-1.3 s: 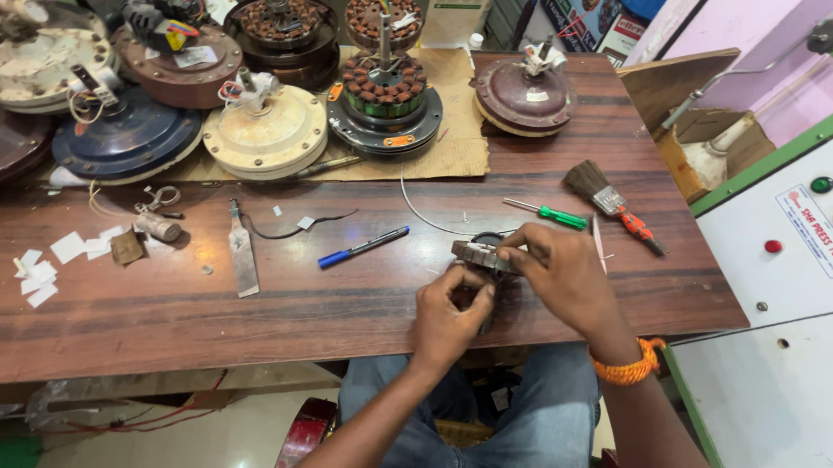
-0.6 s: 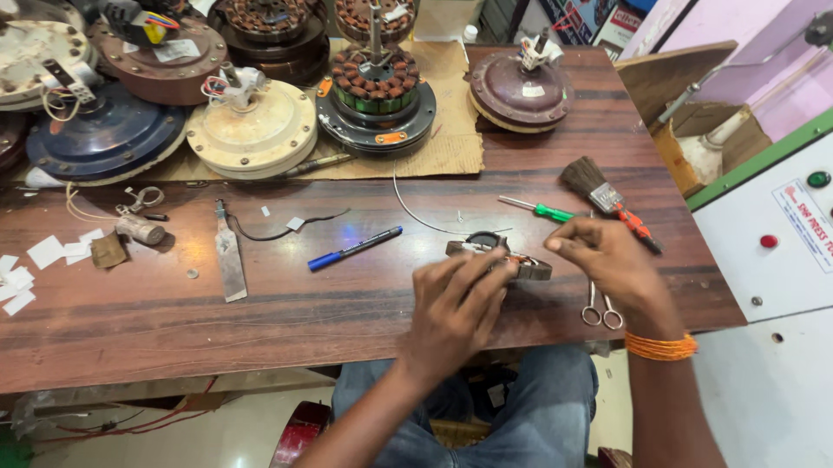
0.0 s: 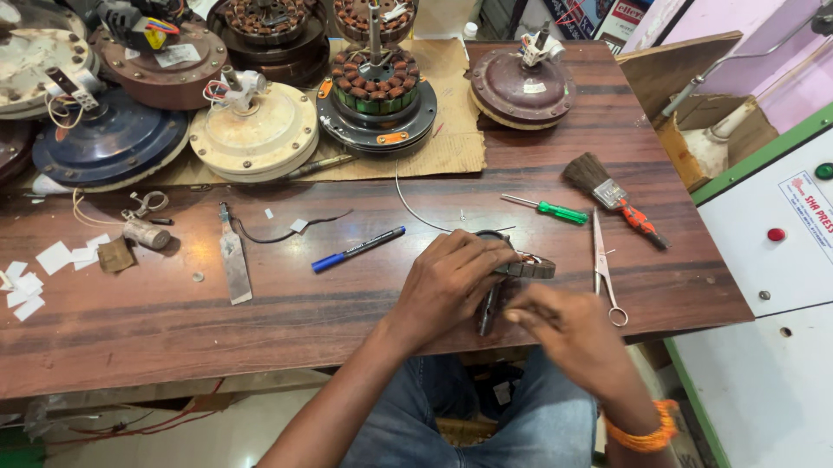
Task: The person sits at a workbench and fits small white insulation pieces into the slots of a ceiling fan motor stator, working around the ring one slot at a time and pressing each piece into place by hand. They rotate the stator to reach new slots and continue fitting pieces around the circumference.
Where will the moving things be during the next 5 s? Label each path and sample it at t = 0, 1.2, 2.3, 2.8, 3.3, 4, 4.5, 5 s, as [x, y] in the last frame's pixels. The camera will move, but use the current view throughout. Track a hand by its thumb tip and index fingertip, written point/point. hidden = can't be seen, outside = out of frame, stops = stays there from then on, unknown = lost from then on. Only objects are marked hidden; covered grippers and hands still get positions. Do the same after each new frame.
left hand: [496, 282]/[512, 251] [490, 286]/[489, 291] [503, 285]/[513, 251] [493, 313]/[502, 296] [489, 293]/[484, 290] [493, 278]/[492, 279] [492, 283]/[514, 241] [493, 283]/[514, 248]
right hand: [517, 319]/[523, 312] [515, 243]/[518, 240] [519, 309]/[524, 302] [517, 319]/[520, 310] [511, 267]/[517, 260] [549, 235]/[551, 239] [568, 292]/[565, 294] [519, 319]/[522, 311]

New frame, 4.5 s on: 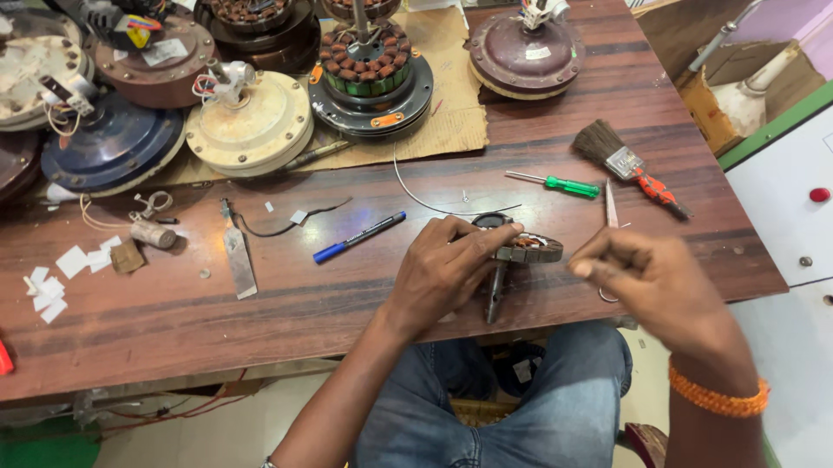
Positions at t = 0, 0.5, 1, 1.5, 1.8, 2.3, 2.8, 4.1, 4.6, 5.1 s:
round slotted fan motor stator with shaft: [513, 246] [513, 246] [509, 245] [503, 278] [500, 290] [501, 267] [497, 251] stops
left hand: [497, 264]/[516, 221] [497, 266]/[518, 228] [492, 266]/[509, 217] [456, 295]/[482, 232] [462, 310]/[483, 250] [482, 331]/[492, 314] [495, 282]/[492, 282] [494, 276]/[509, 245] [497, 321]/[516, 283] [495, 298]/[490, 289]
right hand: [578, 270]/[576, 272] [528, 301]/[531, 292] [509, 299]/[502, 291] [502, 336]/[497, 320] [502, 351]/[494, 332] [510, 349]/[509, 333] [510, 240]/[519, 231] [527, 295]/[531, 290] [501, 317]/[502, 311] [528, 288]/[535, 282]

